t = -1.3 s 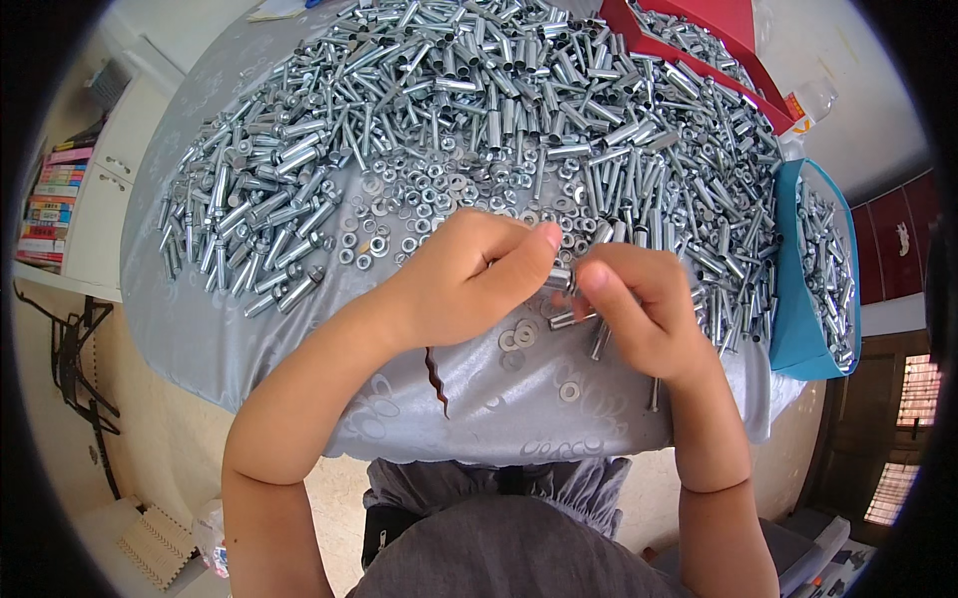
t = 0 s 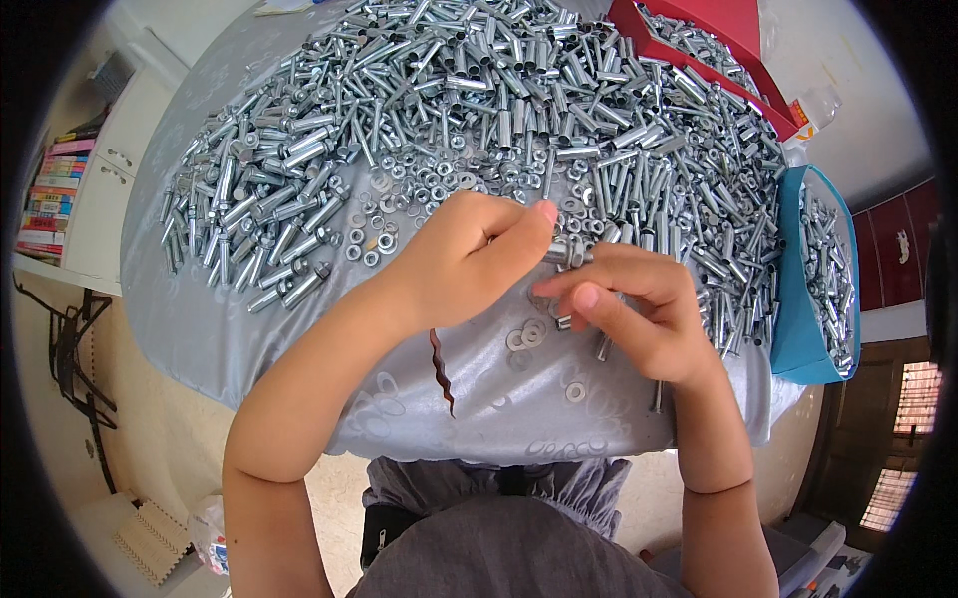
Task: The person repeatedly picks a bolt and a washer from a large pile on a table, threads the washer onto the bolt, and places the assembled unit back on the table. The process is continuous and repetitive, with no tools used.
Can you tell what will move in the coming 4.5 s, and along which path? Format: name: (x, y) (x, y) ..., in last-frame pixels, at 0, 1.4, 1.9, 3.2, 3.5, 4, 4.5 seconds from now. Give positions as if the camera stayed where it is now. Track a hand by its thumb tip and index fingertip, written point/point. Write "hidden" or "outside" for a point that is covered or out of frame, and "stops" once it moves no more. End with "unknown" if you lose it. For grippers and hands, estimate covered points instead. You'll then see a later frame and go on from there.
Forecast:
silver sleeve bolt with nut: (564, 253) (576, 270) (577, 255) hidden hidden hidden hidden
left hand: (550, 212)/(497, 268) (562, 255)/(513, 270) (580, 280)/(545, 246) (315, 64)/(340, 70) (513, 173)/(513, 127) (485, 165)/(490, 155) (476, 168)/(479, 163)
right hand: (576, 301)/(552, 289) (593, 254)/(590, 300) (615, 231)/(615, 290) (621, 220)/(617, 247) (642, 201)/(639, 224) (617, 221)/(623, 205) (629, 225)/(632, 219)

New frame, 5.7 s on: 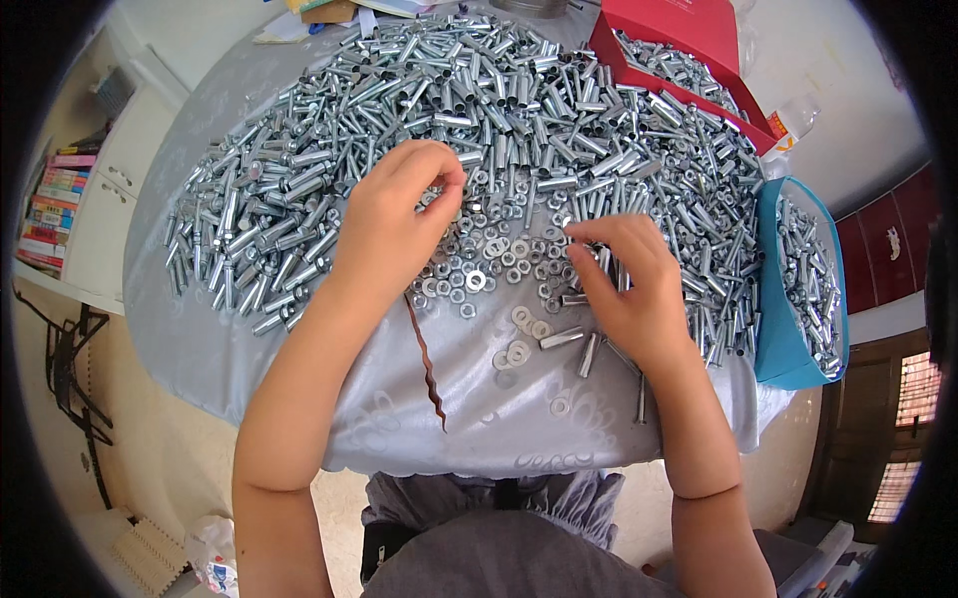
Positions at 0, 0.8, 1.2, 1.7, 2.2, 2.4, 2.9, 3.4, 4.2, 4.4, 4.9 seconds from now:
silver bolt with sleeve: hidden (641, 235) (596, 254) (580, 261) (535, 274) (549, 265) (520, 241) (489, 216) (538, 279) stops
flat metal washer: (521, 315) (521, 315) (521, 315) (521, 315) (521, 315) (521, 315) (521, 315) (522, 314) (574, 282) (573, 282) (564, 294)
left hand: (457, 184)/(451, 179) (554, 276)/(546, 243) (551, 301)/(549, 271) (557, 269)/(561, 227) (529, 229)/(519, 238) (536, 231)/(521, 239) (550, 263)/(532, 300) (467, 183)/(462, 242) (537, 237)/(498, 298) (537, 234)/(503, 296) (539, 239)/(523, 294)
right hand: (581, 257)/(581, 234) (618, 235)/(596, 242) (582, 253)/(575, 241) (583, 280)/(571, 219) (547, 311)/(568, 278) (558, 296)/(577, 281) (566, 284)/(566, 280) (535, 326)/(534, 300) (573, 285)/(580, 262) (570, 299)/(577, 271) (565, 308)/(580, 281)

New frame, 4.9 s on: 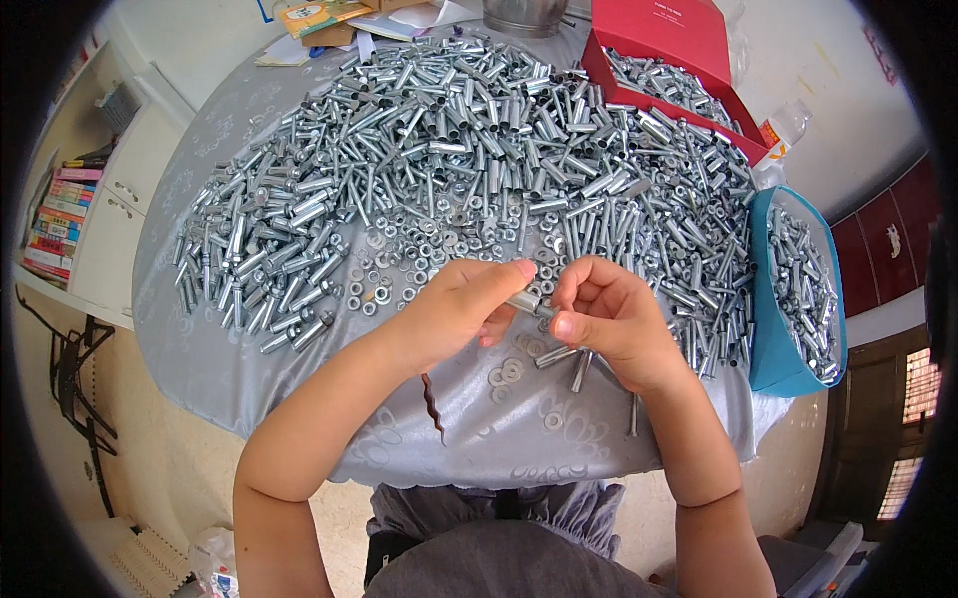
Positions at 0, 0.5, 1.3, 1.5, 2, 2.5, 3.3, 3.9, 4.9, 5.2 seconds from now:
silver bolt with sleeve: (524, 302) (527, 301) (507, 262) (512, 267) (513, 267) (514, 269) (515, 271) (524, 291) (517, 277) (513, 267)
flat metal washer: (551, 314) (543, 306) (524, 262) (529, 270) (530, 268) (531, 270) (532, 272) (541, 293) (534, 280) (530, 270)
left hand: (528, 262)/(515, 314) (526, 265)/(505, 318) (501, 228)/(477, 279) (506, 234)/(487, 280) (508, 233)/(488, 292) (510, 236)/(483, 288) (511, 235)/(496, 291) (524, 255)/(496, 302) (513, 240)/(475, 295) (509, 233)/(479, 281)
right hand: (552, 327)/(568, 301) (544, 317)/(557, 302) (565, 306)/(568, 297) (563, 306)/(562, 297) (560, 305)/(567, 306) (556, 305)/(561, 304) (555, 303)/(559, 293) (560, 306)/(560, 302) (560, 310)/(569, 294) (557, 334)/(568, 316)

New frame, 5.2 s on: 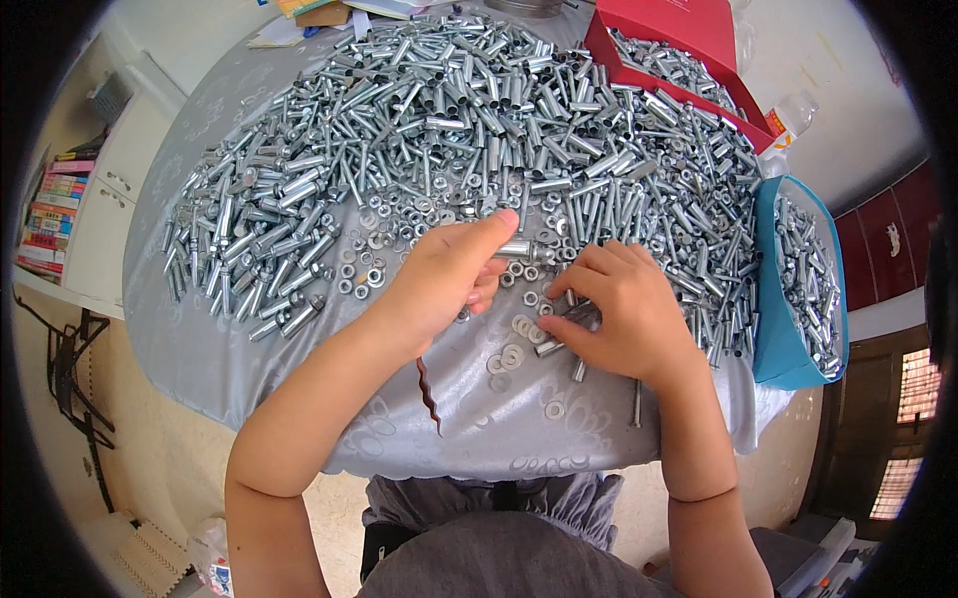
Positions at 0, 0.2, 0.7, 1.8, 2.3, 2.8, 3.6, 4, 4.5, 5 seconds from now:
silver bolt with sleeve: (515, 248) (517, 249) (516, 250) (527, 276) (527, 277) (519, 265) (542, 299) (531, 279) (537, 292) (533, 282)
flat metal washer: (533, 251) (535, 252) (533, 253) (546, 280) (545, 281) (538, 268) hidden hidden hidden hidden
silver hex nut: (545, 309) (545, 307) (542, 297) (561, 283) (560, 284) (558, 272) (570, 308) (558, 282) (564, 300) (564, 298)
left hand: (511, 211)/(478, 263) (515, 216)/(483, 264) (513, 215)/(480, 264) (530, 233)/(516, 288) (527, 230)/(514, 295) (516, 218)/(485, 282) (536, 250)/(498, 317) (522, 235)/(490, 300) stops
right hand: (560, 320)/(572, 301) (556, 318)/(568, 303) (556, 303)/(561, 293) (569, 284)/(548, 262) (567, 283)/(548, 270) (560, 305)/(561, 258) (569, 274)/(562, 315) (551, 304)/(567, 316) (564, 279)/(570, 309) (558, 290)/(571, 313)

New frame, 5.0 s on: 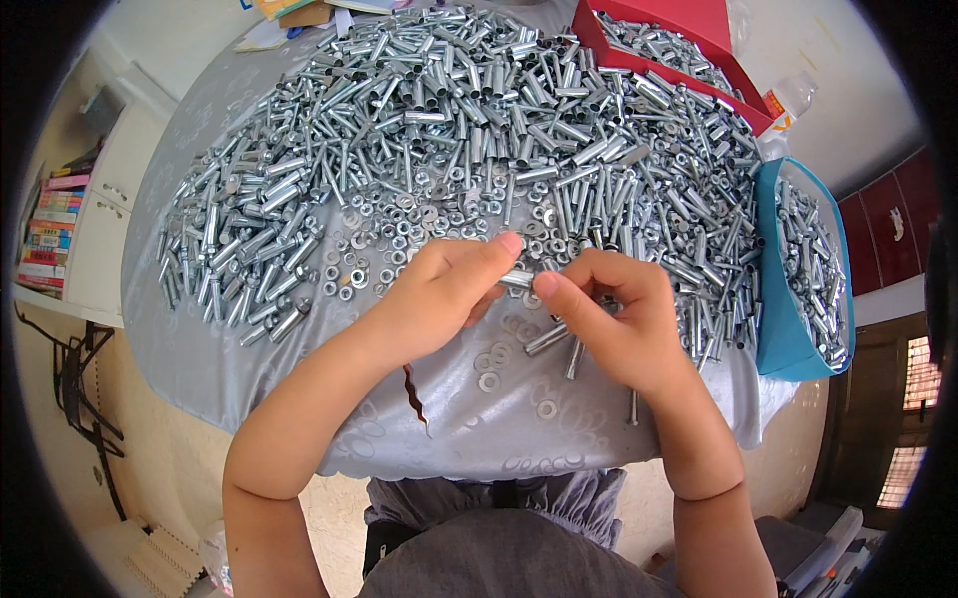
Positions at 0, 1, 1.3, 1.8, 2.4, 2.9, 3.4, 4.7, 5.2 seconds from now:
silver bolt with sleeve: (518, 278) (526, 285) (531, 297) (509, 294) (487, 229) hidden hidden hidden hidden
silver hex nut: (548, 294) (548, 290) (550, 303) (536, 273) (515, 231) hidden hidden hidden hidden
silver bolt with sleeve: hidden hidden hidden hidden hidden hidden hidden (519, 277) (534, 264)
left hand: (509, 235)/(477, 303) (516, 243)/(487, 313) (522, 254)/(503, 318) (533, 291)/(496, 299) (451, 222)/(451, 250) (200, 187)/(220, 180) (238, 130)/(249, 128) (501, 232)/(497, 184) (511, 248)/(516, 218)
right hand: (544, 285)/(560, 309) (545, 291)/(554, 319) (540, 304)/(552, 313) (537, 297)/(530, 328) (567, 262)/(551, 323) (590, 237)/(583, 274) (587, 238)/(575, 274) (531, 299)/(535, 272) (541, 287)/(547, 262)

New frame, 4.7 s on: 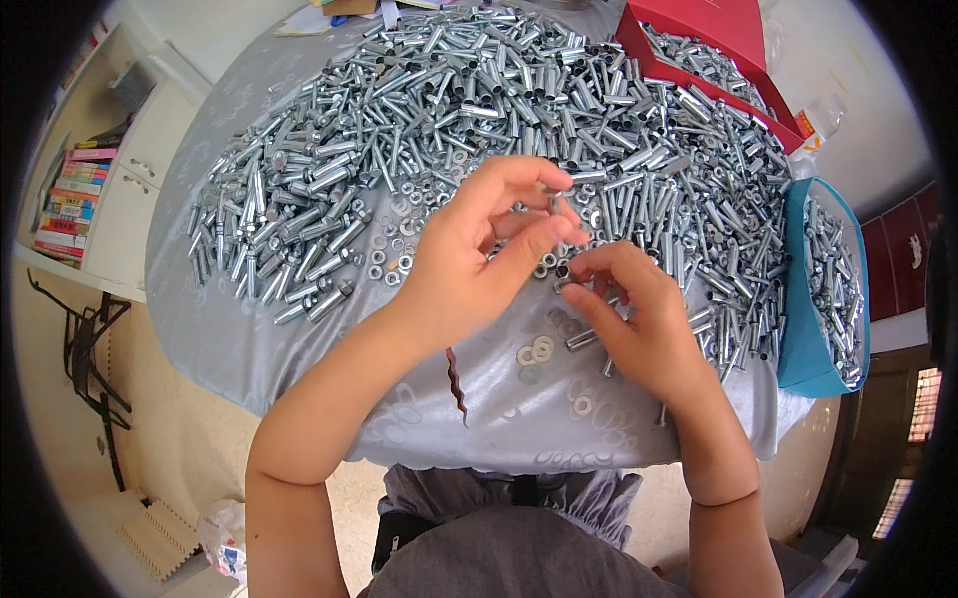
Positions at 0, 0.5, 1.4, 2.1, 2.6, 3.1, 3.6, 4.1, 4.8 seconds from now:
silver bolt with sleeve: (566, 274) (581, 262) (617, 261) (565, 265) (543, 219) (540, 220) (545, 226) (549, 260) (559, 287)
flat metal washer: hidden hidden hidden hidden hidden (578, 297) (575, 301) (601, 285) (606, 301)
left hand: (558, 228)/(557, 181) (565, 244)/(571, 215) (577, 260)/(585, 247) (588, 269)/(566, 295) (552, 207)/(548, 248) (545, 199)/(508, 253) (551, 214)/(548, 245) (572, 250)/(552, 292) (586, 281)/(534, 324)
right hand: (576, 296)/(582, 269) (586, 285)/(594, 260) (611, 274)/(630, 241) (605, 276)/(609, 260) (594, 299)/(594, 283) (593, 301)/(598, 288) (597, 313)/(605, 301) (604, 292)/(611, 276) (605, 310)/(621, 274)

